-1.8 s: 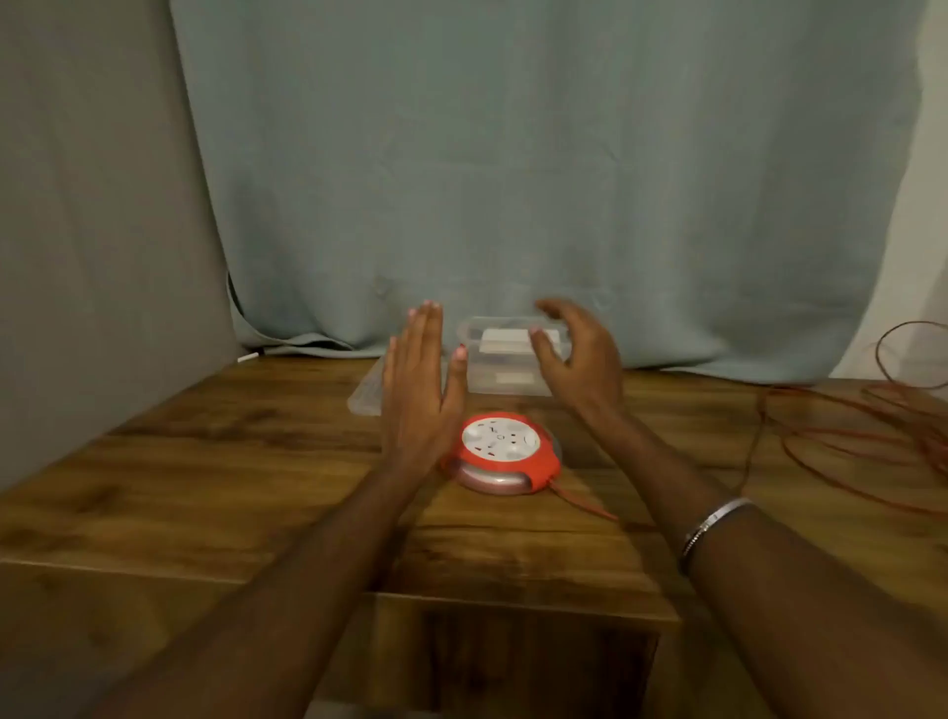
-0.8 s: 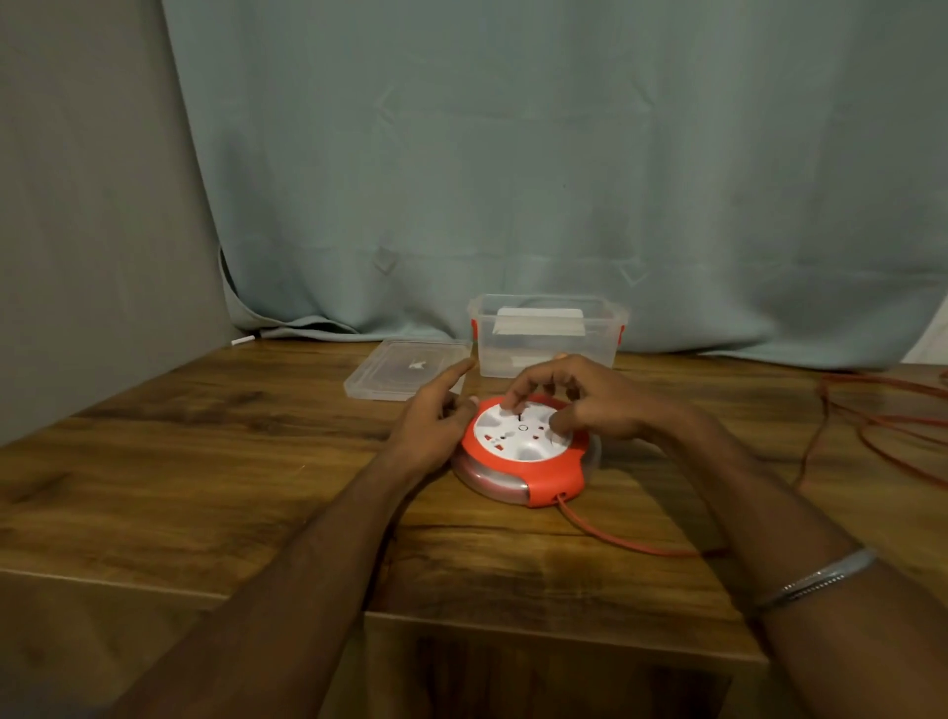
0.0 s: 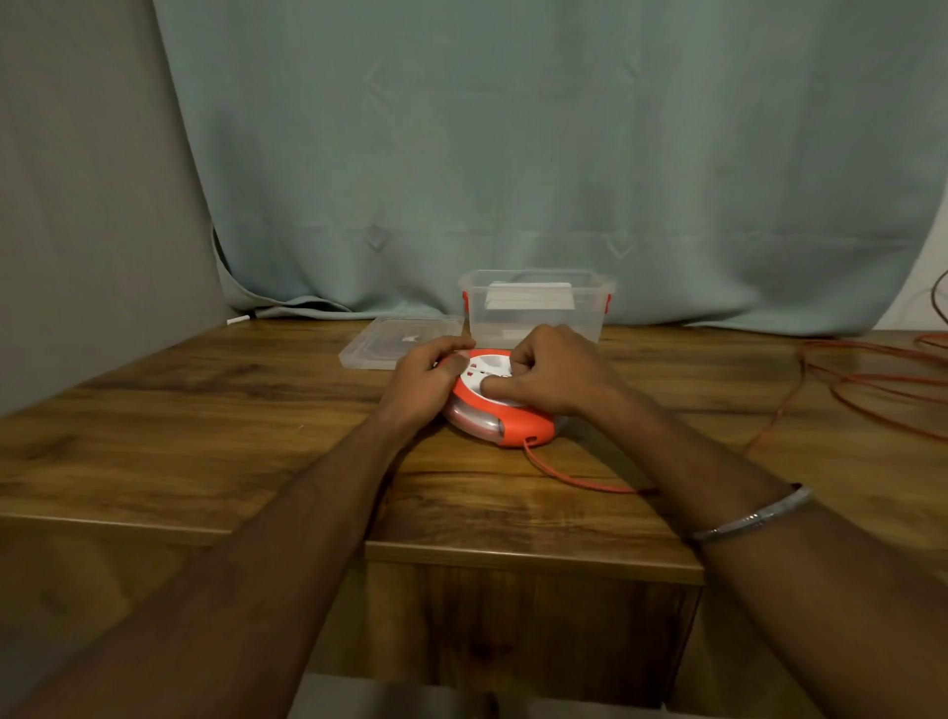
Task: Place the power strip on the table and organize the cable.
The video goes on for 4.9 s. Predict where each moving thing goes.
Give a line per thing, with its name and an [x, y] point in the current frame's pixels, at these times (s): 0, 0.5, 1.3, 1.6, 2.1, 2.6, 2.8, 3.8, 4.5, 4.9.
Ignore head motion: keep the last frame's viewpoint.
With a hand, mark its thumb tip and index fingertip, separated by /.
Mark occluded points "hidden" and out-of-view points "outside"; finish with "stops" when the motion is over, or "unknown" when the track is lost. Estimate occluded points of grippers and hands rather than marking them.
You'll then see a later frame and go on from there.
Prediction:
orange and white round power strip reel with cable: [502, 396] [496, 392] [532, 382] stops
left hand: [464, 354]/[477, 343] [449, 351]/[463, 339] [482, 333]/[501, 341] [477, 338]/[495, 339] [469, 336]/[487, 332] [466, 332]/[488, 330] [467, 332]/[487, 331] [468, 333]/[491, 332] stops
right hand: [481, 382]/[536, 389] [531, 382]/[500, 359] [549, 387]/[563, 368] [522, 378]/[561, 377] [553, 378]/[522, 344] [531, 393]/[531, 345] [517, 385]/[552, 372] [541, 395]/[532, 329] [549, 368]/[526, 338] [561, 382]/[520, 321]

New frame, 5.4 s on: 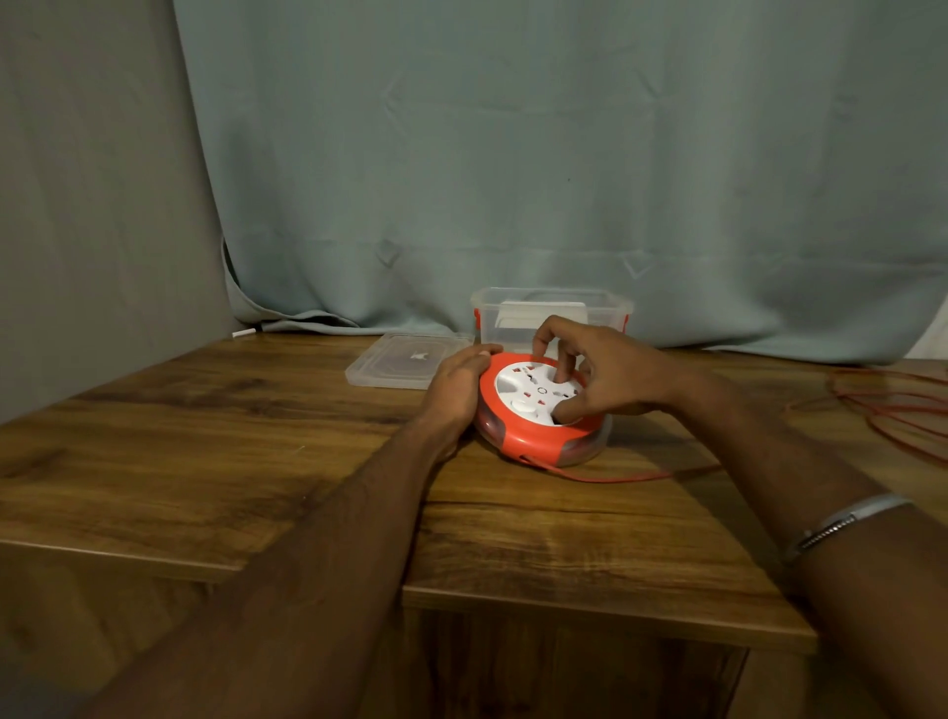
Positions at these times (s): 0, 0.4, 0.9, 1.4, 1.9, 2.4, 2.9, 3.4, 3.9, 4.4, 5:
right hand: [552, 418]/[535, 357] [520, 399]/[563, 395] [582, 406]/[526, 346] [571, 409]/[541, 330] [528, 407]/[570, 397] [579, 407]/[541, 363] [561, 417]/[545, 356] [526, 406]/[583, 403] [580, 407]/[535, 360] [573, 415]/[543, 343] [532, 410]/[581, 401]

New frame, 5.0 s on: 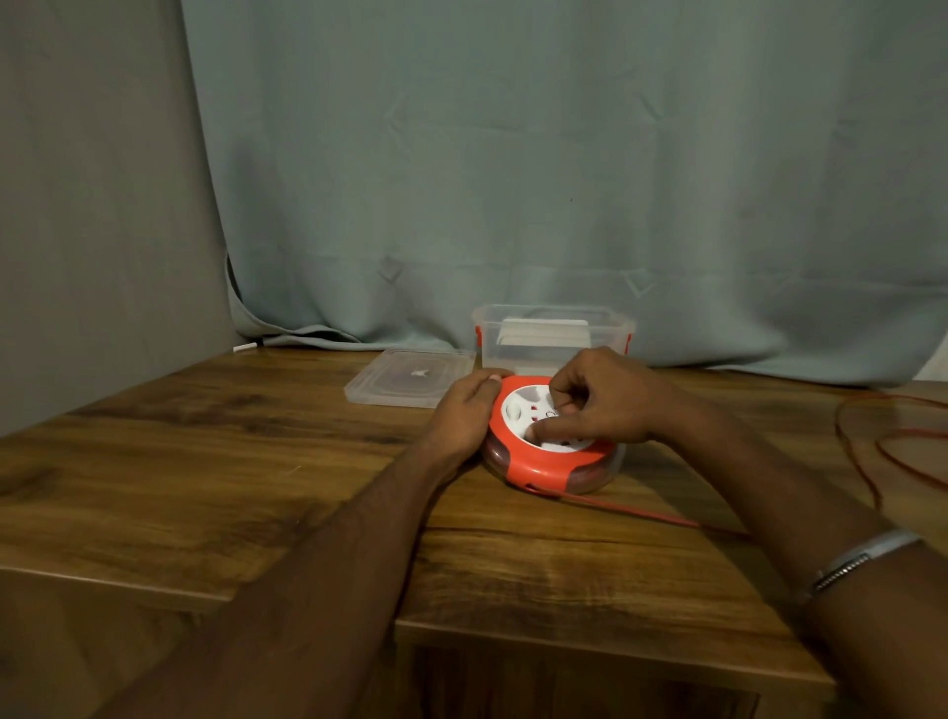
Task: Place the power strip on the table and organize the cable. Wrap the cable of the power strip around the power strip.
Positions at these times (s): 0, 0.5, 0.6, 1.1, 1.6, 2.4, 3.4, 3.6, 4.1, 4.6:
right hand: [533, 433]/[583, 424] [587, 427]/[548, 393] [589, 430]/[549, 389] [568, 441]/[557, 387] [538, 432]/[590, 419] [581, 435]/[553, 375] [529, 425]/[585, 422] [577, 419]/[559, 397] [586, 438]/[554, 368] [555, 444]/[568, 405]

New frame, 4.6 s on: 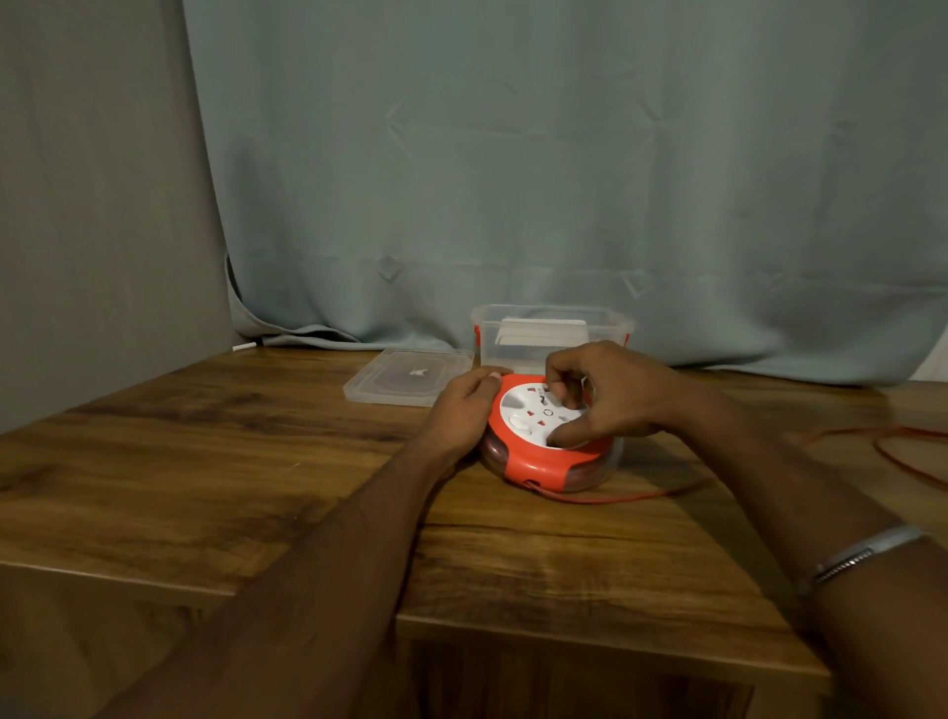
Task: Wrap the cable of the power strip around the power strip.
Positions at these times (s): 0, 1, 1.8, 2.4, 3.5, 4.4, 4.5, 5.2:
right hand: [553, 441]/[566, 403] [593, 431]/[543, 376] [561, 444]/[555, 398] [558, 418]/[563, 411] [561, 444]/[546, 374] [558, 417]/[544, 382] [580, 424]/[545, 378] [568, 443]/[550, 388]

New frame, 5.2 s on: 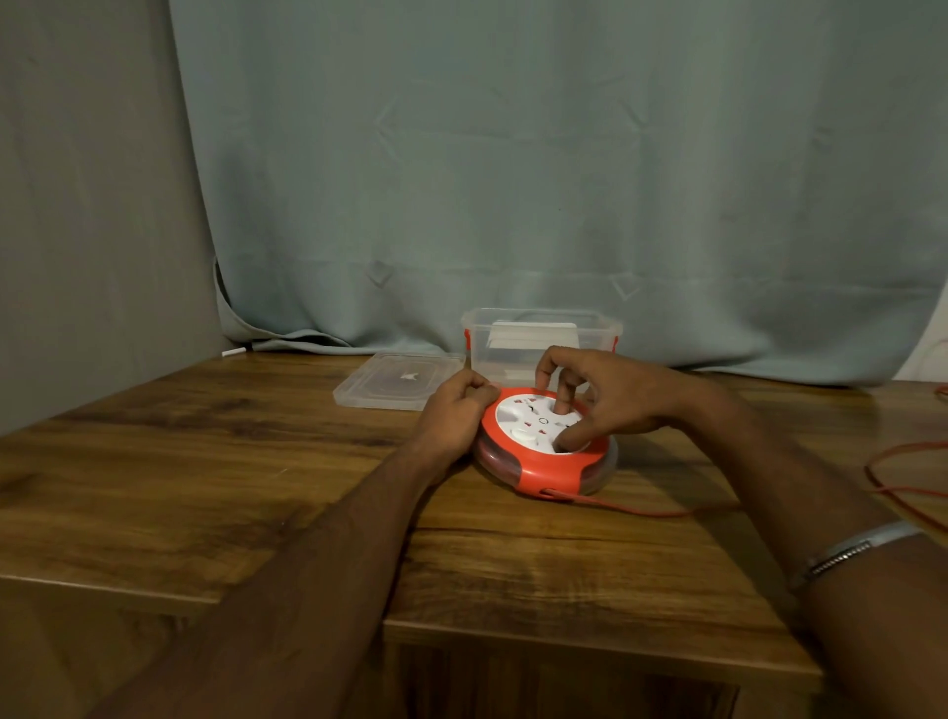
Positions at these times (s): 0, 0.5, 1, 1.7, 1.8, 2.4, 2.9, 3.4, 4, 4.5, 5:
right hand: [556, 445]/[539, 391] [533, 442]/[567, 427] [579, 431]/[525, 379] [568, 442]/[530, 361] [565, 443]/[531, 371] [539, 442]/[573, 426] [560, 422]/[537, 399] [578, 441]/[540, 367] [532, 438]/[548, 416] [516, 427]/[560, 434] [582, 439]/[535, 398]

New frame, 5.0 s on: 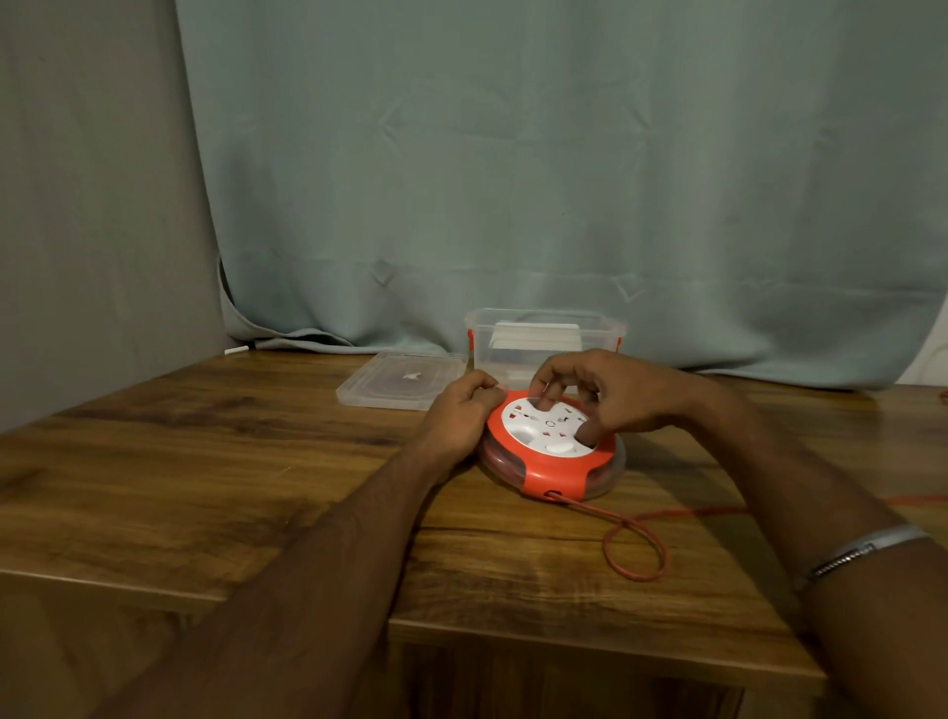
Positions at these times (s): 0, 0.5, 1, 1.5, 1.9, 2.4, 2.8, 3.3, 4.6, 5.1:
right hand: [585, 440]/[538, 399] [560, 451]/[575, 423] [517, 429]/[574, 434] [585, 434]/[544, 395] [584, 443]/[540, 368] [563, 451]/[549, 393] [550, 444]/[573, 422] [534, 420]/[578, 422] [548, 443]/[572, 413] [560, 420]/[542, 393]

